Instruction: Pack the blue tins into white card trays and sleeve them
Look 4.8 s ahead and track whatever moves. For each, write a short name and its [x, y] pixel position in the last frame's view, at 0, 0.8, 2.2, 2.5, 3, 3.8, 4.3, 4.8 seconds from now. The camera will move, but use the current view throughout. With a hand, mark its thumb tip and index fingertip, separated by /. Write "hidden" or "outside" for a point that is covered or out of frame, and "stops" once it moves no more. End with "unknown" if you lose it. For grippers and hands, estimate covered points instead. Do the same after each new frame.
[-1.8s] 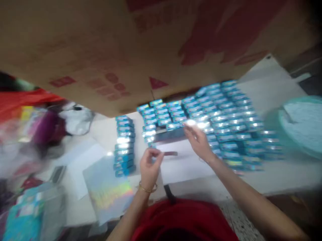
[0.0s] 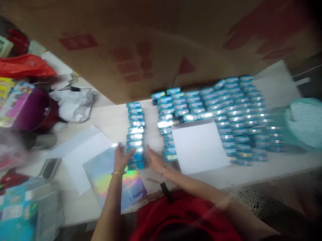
holographic sticker strip: hidden hidden [143, 162] [138, 159] [137, 158] hidden hidden hidden
left hand: [134, 148]/[123, 142] [198, 124]/[198, 124] [137, 165]/[136, 166] [132, 160]/[131, 161] [134, 158]/[123, 155] [194, 119]/[192, 117] [200, 125]/[200, 123] [215, 136]/[213, 136]

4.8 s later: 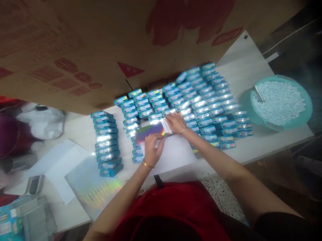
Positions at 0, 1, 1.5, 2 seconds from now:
white-backed holographic sticker sheet: [166, 147] [161, 152] stops
holographic sticker strip: [165, 136] [109, 180] [110, 177] [110, 174]
left hand: [163, 139]/[162, 139] [103, 180]/[103, 181] [105, 177]/[105, 178] [107, 176]/[100, 173]
right hand: [166, 119]/[165, 120] [115, 181]/[119, 183] [114, 179]/[119, 181] [117, 178]/[120, 176]

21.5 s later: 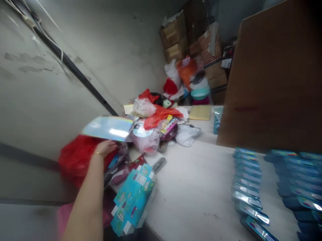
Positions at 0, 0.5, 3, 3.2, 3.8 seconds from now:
rainbow holographic sheet: [108, 128] [116, 133] hidden hidden hidden
left hand: [113, 139]/[114, 142] [149, 208]/[143, 194] unknown

